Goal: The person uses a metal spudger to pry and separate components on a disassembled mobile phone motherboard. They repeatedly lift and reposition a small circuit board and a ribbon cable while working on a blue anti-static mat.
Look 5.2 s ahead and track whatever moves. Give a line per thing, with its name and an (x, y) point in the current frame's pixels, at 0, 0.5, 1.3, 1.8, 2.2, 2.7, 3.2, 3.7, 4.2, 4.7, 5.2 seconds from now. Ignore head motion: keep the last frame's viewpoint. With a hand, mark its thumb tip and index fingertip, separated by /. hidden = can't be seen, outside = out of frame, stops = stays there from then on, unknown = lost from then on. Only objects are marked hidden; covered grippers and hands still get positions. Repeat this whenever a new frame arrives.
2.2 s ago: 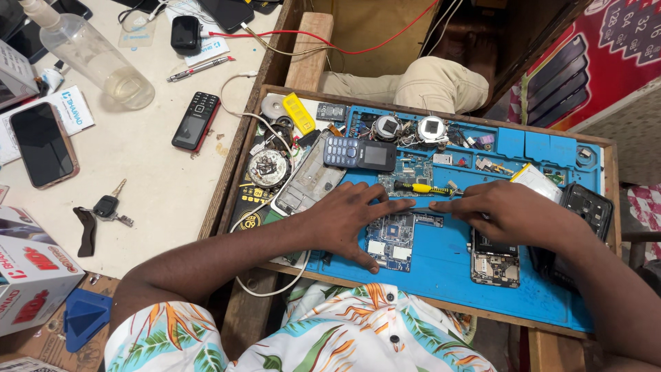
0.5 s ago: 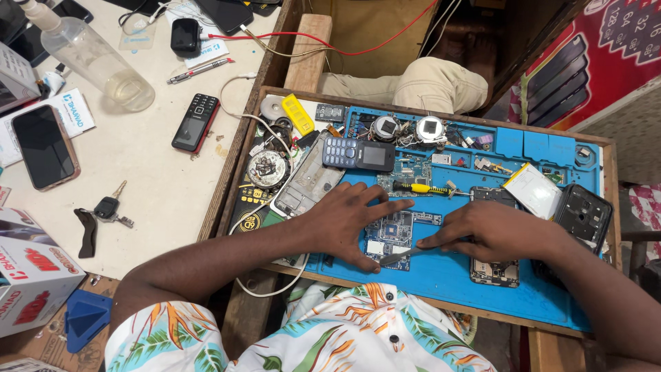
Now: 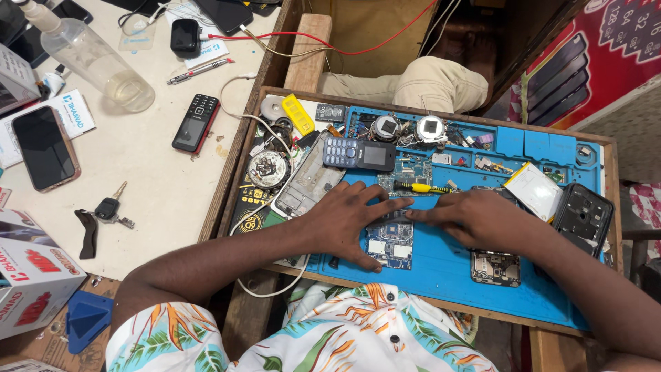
dark gray spudger-like brush tool: (401, 215) (439, 203) (457, 214) (460, 209) (465, 203) (454, 196) (447, 198) (438, 198) (422, 229) (426, 250) (405, 246)
right hand: (450, 231)/(407, 215) (480, 216)/(448, 198) (497, 218)/(471, 204) (491, 214)/(468, 199) (500, 207)/(482, 193) (490, 208)/(464, 190) (489, 210)/(458, 193) (475, 210)/(438, 194) (468, 235)/(424, 223) (468, 247)/(428, 242) (452, 250)/(413, 245)

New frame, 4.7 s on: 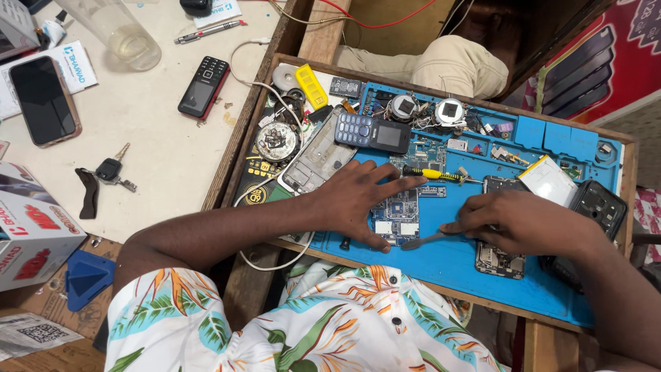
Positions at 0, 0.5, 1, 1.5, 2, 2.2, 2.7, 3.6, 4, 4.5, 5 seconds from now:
dark gray spudger-like brush tool: (434, 238) (413, 232) (414, 232) (410, 202) (408, 220) (413, 198) (413, 200) (412, 194) (416, 199) (411, 202) (412, 193)
right hand: (478, 237)/(437, 229) (461, 239)/(421, 231) (465, 239)/(419, 227) (459, 227)/(410, 201) (457, 233)/(414, 216) (460, 219)/(419, 197) (460, 222)/(416, 197) (460, 216)/(421, 193) (455, 220)/(416, 197) (455, 221)/(412, 197) (459, 214)/(420, 192)

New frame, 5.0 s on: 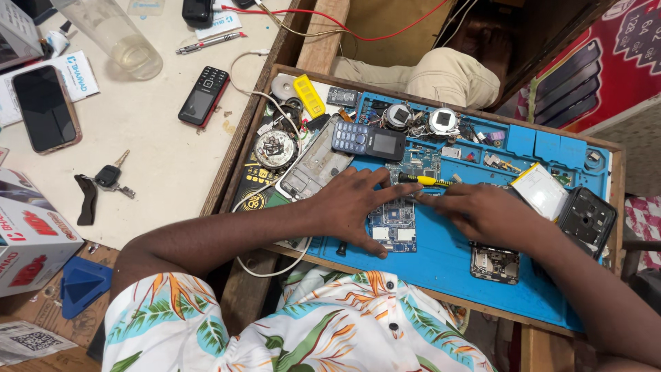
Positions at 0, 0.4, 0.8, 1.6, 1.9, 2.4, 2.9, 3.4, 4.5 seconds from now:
dark gray spudger-like brush tool: (411, 199) (408, 211) (408, 231) (426, 238) (427, 236) (410, 206) (406, 209) (429, 201) (412, 210)
right hand: (458, 221)/(419, 199) (455, 231)/(415, 211) (456, 240)/(410, 226) (461, 240)/(424, 232) (462, 241)/(428, 233) (447, 226)/(411, 204) (451, 226)/(416, 205) (469, 217)/(433, 195) (455, 226)/(419, 205)

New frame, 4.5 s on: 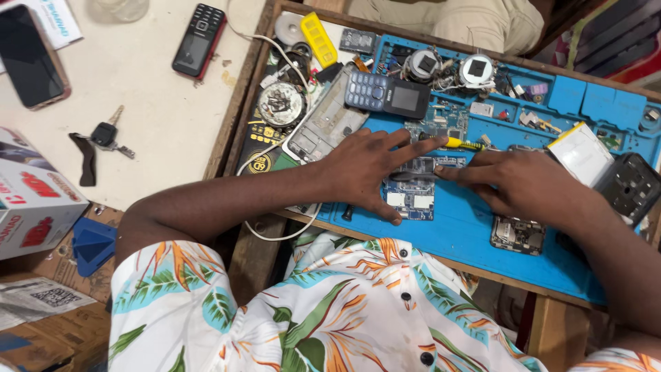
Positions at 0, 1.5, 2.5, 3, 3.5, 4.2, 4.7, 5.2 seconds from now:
dark gray spudger-like brush tool: (429, 177) (449, 164) (451, 172) (452, 177) (449, 174) (432, 171) (419, 173) (422, 171)
left hand: (394, 227)/(439, 138) (392, 232)/(441, 146) (391, 232)/(439, 146) (390, 234)/(439, 148) (406, 164)/(415, 157) stops
right hand: (475, 195)/(436, 171) (498, 192)/(454, 165) (499, 195)/(457, 170) (493, 197)/(460, 170) (489, 193)/(452, 167) (477, 191)/(439, 164) (464, 195)/(427, 169) (467, 196)/(429, 170)

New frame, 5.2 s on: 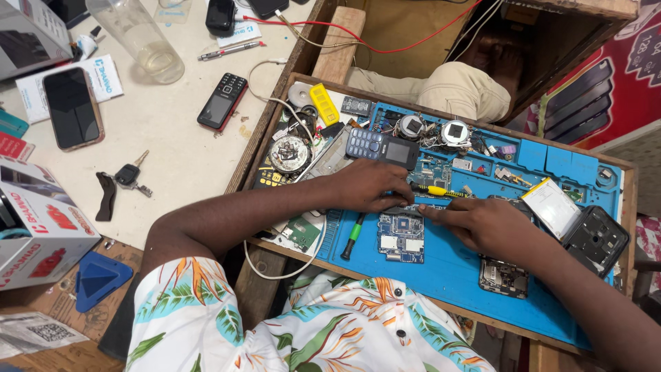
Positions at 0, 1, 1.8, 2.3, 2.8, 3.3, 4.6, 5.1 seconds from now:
dark gray spudger-like brush tool: (413, 211) (424, 250) (417, 242) (419, 246) (428, 237) (438, 244) (440, 211) (464, 209)
left hand: (399, 206)/(407, 203) (401, 206)/(408, 202) (406, 213)/(412, 204) (403, 211)/(409, 204) (403, 213)/(408, 206) (403, 212)/(408, 206) (389, 216)/(408, 203) (392, 212)/(403, 213)
right hand: (454, 233)/(419, 210) (453, 256)/(428, 247) (454, 248)/(419, 238) (454, 250)/(422, 242) (459, 249)/(437, 235) (463, 238)/(444, 230) (468, 224)/(451, 206) (488, 221)/(474, 207)

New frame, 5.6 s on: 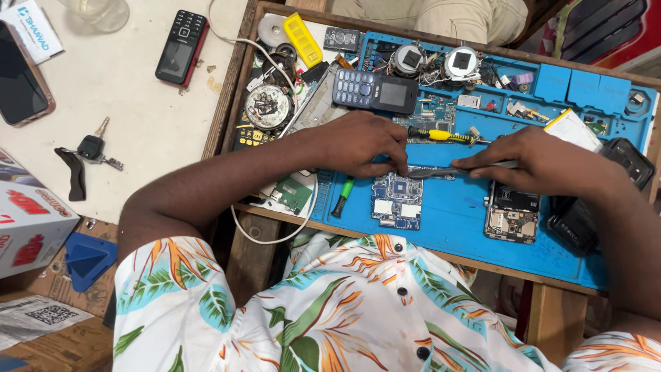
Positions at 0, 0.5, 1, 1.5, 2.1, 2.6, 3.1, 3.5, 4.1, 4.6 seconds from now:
dark gray spudger-like brush tool: (446, 170) (466, 167) (469, 177) (457, 166) (441, 168) (417, 198) (410, 173) (408, 165) (453, 120) (469, 135)
left hand: (386, 174)/(400, 176) (385, 177)/(399, 178) (386, 175)/(398, 178) (385, 174)/(398, 175) (387, 172)/(393, 168) (385, 168)/(405, 160) (389, 167)/(419, 156) (377, 157)/(412, 151) (360, 232)/(430, 169) (369, 206)/(427, 155)
right hand: (477, 183)/(460, 166) (494, 179)/(476, 161) (494, 184)/(475, 167) (485, 177)/(464, 160) (463, 188)/(437, 177) (456, 200)/(426, 189) (446, 187)/(417, 169) (444, 183)/(413, 159) (486, 147)/(469, 119) (489, 149)/(494, 133)

